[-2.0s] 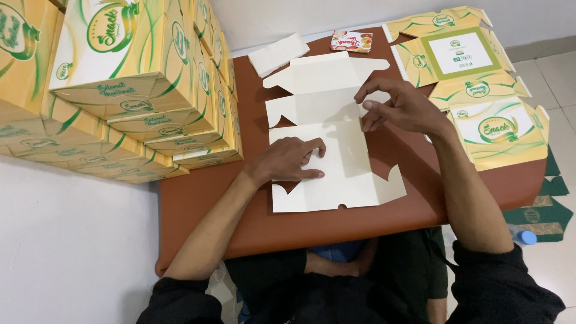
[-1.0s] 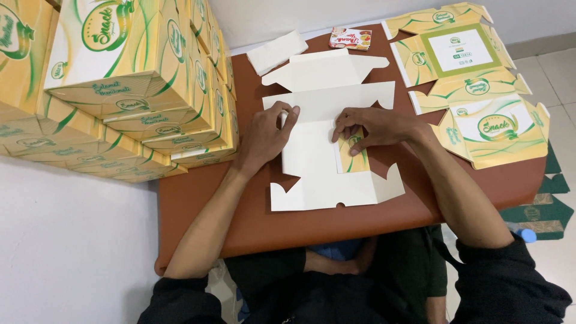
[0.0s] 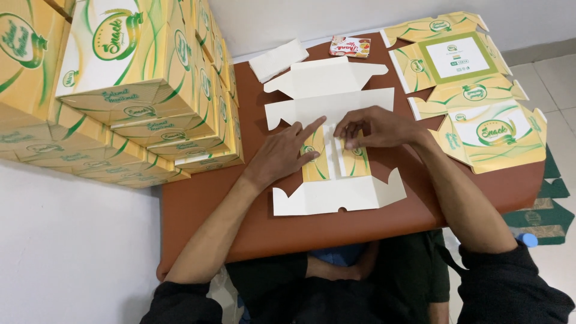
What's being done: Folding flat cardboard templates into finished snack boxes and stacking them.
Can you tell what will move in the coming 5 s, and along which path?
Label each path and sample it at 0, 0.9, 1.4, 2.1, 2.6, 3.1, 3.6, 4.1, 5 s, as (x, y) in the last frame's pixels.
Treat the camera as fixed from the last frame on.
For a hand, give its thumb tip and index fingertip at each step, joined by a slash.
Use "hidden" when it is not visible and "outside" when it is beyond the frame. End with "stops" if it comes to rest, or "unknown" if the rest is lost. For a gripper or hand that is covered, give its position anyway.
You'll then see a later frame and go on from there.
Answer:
yellow cardboard snack box: (331, 137) (394, 113) (397, 121) (370, 109) (362, 111) (365, 107) (369, 106) (361, 104) (352, 99)
left hand: (317, 150)/(318, 122) (319, 148)/(325, 118) (317, 171)/(324, 144) (321, 155)/(313, 152) (318, 149)/(315, 146) (324, 149)/(323, 135) (335, 146)/(335, 127) (320, 135)/(315, 120) (321, 141)/(321, 125)
right hand: (350, 147)/(342, 132) (467, 46)/(469, 63) (430, 168)/(406, 137) (355, 145)/(354, 138) (345, 150)/(343, 140) (346, 148)/(344, 143) (350, 148)/(350, 141) (415, 142)/(370, 125) (352, 138)/(356, 130)

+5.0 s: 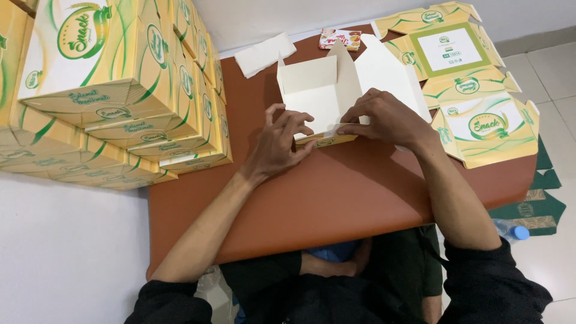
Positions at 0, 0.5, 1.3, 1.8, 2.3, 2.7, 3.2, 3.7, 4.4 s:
yellow cardboard snack box: (342, 95) (339, 93) (326, 118) (344, 131) (345, 137) (338, 118) (304, 93) stops
left hand: (311, 139)/(311, 123) (313, 140)/(312, 122) (284, 151)/(300, 129) (309, 172)/(323, 152) (341, 214)/(349, 196) (337, 189)/(338, 157) (316, 154)/(310, 130) (297, 159)/(310, 132) (313, 152)/(312, 128)
right hand: (343, 134)/(346, 127) (334, 143)/(343, 132) (360, 135)/(362, 132) (372, 99)/(358, 102) (360, 94)/(351, 97) (386, 74)/(371, 89) (357, 135)/(357, 130) (353, 112)/(360, 106) (357, 120)/(365, 115)

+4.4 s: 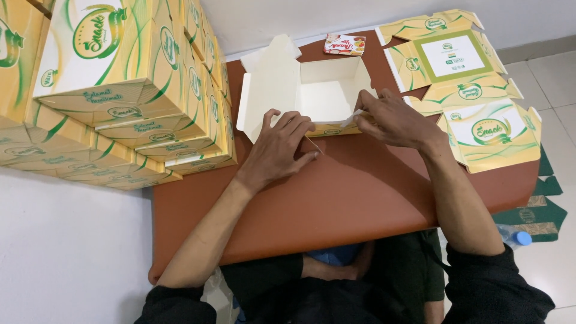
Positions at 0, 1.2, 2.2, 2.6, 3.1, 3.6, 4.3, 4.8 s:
yellow cardboard snack box: (311, 95) (310, 96) (327, 114) (340, 132) (346, 139) stops
red and white thank-you card: (345, 44) (345, 44) (345, 44) (345, 44) (345, 44) (340, 45) (350, 27) (324, 171)
left hand: (316, 153)/(315, 130) (311, 128)/(312, 117) (314, 150)/(320, 152) (313, 147)/(307, 158) (321, 147)/(313, 155) (322, 145)/(314, 154) stops
right hand: (360, 122)/(368, 118) (342, 135)/(350, 128) (359, 102)/(360, 97) (362, 99)/(365, 92) (394, 70)/(388, 63) (359, 50)/(364, 50) (361, 30)/(362, 29) (352, 134)/(348, 134)

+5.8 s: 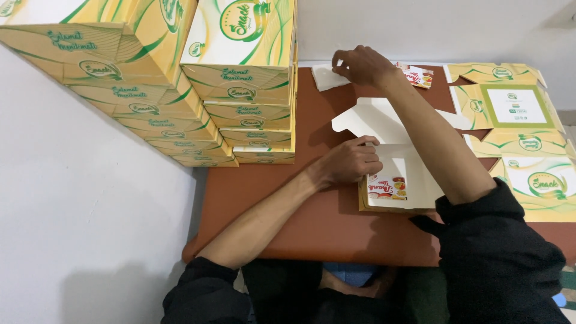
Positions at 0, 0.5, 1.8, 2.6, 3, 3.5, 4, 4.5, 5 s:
yellow cardboard snack box: (396, 162) (397, 160) (405, 160) (404, 158) (404, 162) (403, 162) (397, 157) (390, 134) (392, 139)
white paper napkin: (331, 76) (333, 75) (413, 172) (421, 173) (401, 140) stops
left hand: (378, 165)/(372, 171) (380, 165)/(374, 170) (378, 162)/(373, 169) (377, 161)/(370, 170) (372, 159)/(371, 164) (356, 127)/(365, 119) (348, 122)/(345, 97) (350, 116)/(355, 94) (348, 120)/(359, 98)
right hand: (339, 71)/(337, 66) (337, 74)/(336, 68) (426, 171)/(427, 146) (440, 159)/(466, 124) (439, 156)/(445, 126) (461, 116)/(474, 97) (448, 114)/(454, 99) (430, 116)/(448, 116) (431, 125)/(444, 114)

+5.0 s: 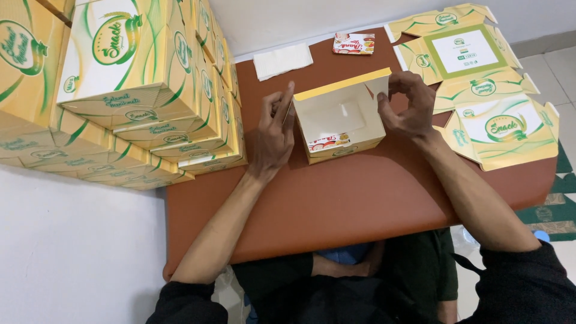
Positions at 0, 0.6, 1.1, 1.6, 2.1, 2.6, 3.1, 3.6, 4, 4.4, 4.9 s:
left hand: (291, 110)/(295, 86) (289, 112)/(290, 82) (301, 114)/(297, 86) (300, 116)/(302, 95) (297, 115)/(301, 96) (300, 118)/(301, 100) (311, 149)/(315, 104) (313, 134)/(328, 122) (314, 134)/(328, 122) (316, 135)/(328, 124) (321, 140)/(330, 126)
right hand: (383, 93)/(391, 78) (382, 91)/(385, 79) (372, 102)/(385, 78) (376, 100)/(379, 79) (369, 107)/(375, 87) (375, 110)/(372, 95) (368, 134)/(346, 116) (352, 131)/(338, 118) (349, 136)/(336, 121) (339, 137)/(332, 125) (342, 136)/(332, 127)

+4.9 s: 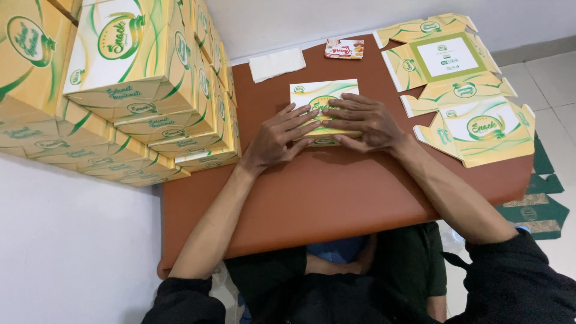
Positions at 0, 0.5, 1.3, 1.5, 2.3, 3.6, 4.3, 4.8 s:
yellow cardboard snack box: (326, 112) (328, 114) (201, 215) (171, 210) (152, 200) stops
flat snack box template: (456, 89) (456, 89) (456, 89) (456, 89) (456, 89) (458, 87) (480, 44) (347, 125)
left hand: (314, 139)/(321, 125) (318, 140)/(326, 127) (223, 236)/(207, 229) (191, 222)/(176, 219) (264, 210)/(251, 191) (319, 139)/(316, 131) (312, 126)/(305, 96) (293, 119)/(273, 82)
right hand: (333, 134)/(323, 126) (368, 109)/(348, 90) (370, 84)/(358, 75) (369, 85)/(357, 75) (369, 79)/(361, 69) (421, 71)/(421, 70) outside (399, 95)/(399, 83)

